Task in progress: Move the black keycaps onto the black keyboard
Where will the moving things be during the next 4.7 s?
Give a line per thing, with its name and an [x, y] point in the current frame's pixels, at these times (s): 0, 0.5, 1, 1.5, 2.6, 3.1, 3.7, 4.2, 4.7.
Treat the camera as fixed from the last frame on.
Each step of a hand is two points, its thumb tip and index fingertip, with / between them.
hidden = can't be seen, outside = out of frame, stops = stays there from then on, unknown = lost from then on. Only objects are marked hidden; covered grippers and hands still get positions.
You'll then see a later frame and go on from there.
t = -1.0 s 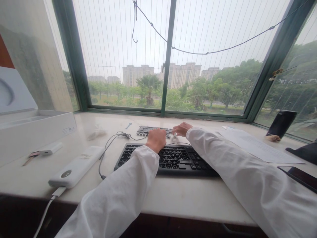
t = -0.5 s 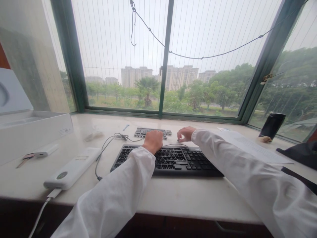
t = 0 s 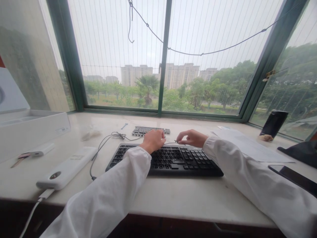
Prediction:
black keycap: [176, 141] [178, 155] [178, 156] [177, 157] [179, 156] [179, 156] hidden hidden hidden
left hand: [166, 139]/[163, 138] [178, 155]/[176, 154] [179, 156]/[175, 155] [178, 157]/[174, 156] [181, 156]/[173, 155] [180, 158]/[168, 150] [161, 141]/[160, 141] [158, 140]/[159, 141] [159, 139]/[161, 140]
right hand: [178, 143]/[177, 142] [180, 157]/[178, 155] [179, 157]/[177, 155] [179, 158]/[177, 155] [180, 158]/[178, 156] [181, 159]/[179, 157] [183, 144]/[182, 143] [175, 135]/[175, 135] [168, 134]/[169, 132]

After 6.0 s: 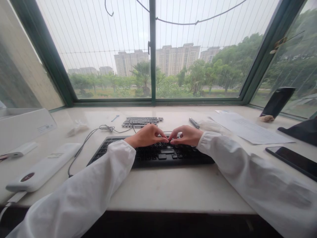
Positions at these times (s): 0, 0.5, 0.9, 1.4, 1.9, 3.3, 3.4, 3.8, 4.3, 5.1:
left hand: [168, 141]/[167, 141] [169, 143]/[166, 142] [168, 144]/[166, 143] [169, 145]/[166, 143] [170, 142]/[166, 142] [170, 143]/[161, 137] stops
right hand: [171, 143]/[169, 141] [170, 143]/[169, 141] [170, 144]/[169, 142] [170, 144]/[169, 142] [170, 142]/[169, 141] [170, 144]/[169, 142] [170, 144]/[169, 143] [170, 145]/[169, 142] [169, 144]/[169, 142] [171, 143]/[176, 138]

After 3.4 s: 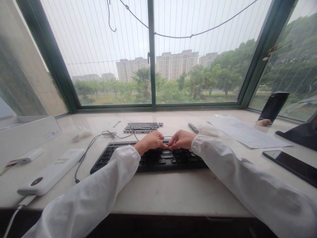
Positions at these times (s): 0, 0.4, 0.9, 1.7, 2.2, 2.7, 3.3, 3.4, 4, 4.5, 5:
left hand: [169, 148]/[161, 143] [168, 148]/[162, 142] [168, 148]/[159, 141] [169, 149]/[160, 143] [168, 148]/[159, 142] [167, 149]/[158, 142] [157, 134]/[151, 135] [155, 133]/[151, 136] [147, 134]/[149, 135] stops
right hand: [170, 149]/[168, 148] [170, 150]/[169, 147] [169, 149]/[169, 147] [170, 148]/[175, 143] [171, 147]/[175, 142] [170, 148]/[174, 140] [170, 138]/[179, 135] [169, 143]/[177, 139] [168, 143]/[175, 142] [169, 131]/[171, 130] [161, 126]/[162, 124]

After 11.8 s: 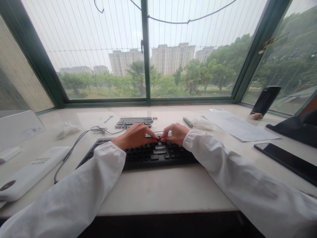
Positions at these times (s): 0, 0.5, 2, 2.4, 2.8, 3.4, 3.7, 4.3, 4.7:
left hand: [157, 141]/[159, 139] [157, 140]/[158, 139] [156, 140]/[158, 140] [152, 139]/[156, 141] stops

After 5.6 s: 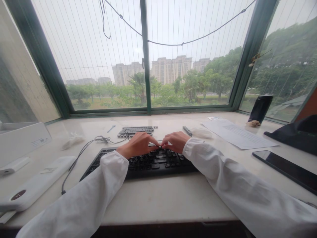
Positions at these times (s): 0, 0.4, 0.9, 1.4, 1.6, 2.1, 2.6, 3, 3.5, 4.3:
left hand: [158, 147]/[160, 145] [158, 147]/[160, 147] [158, 148]/[160, 147] [154, 148]/[160, 148] [151, 147]/[161, 149] [152, 148]/[160, 150] [152, 147]/[160, 150] [151, 147]/[160, 149] [154, 148]/[160, 147] [154, 148]/[161, 149]

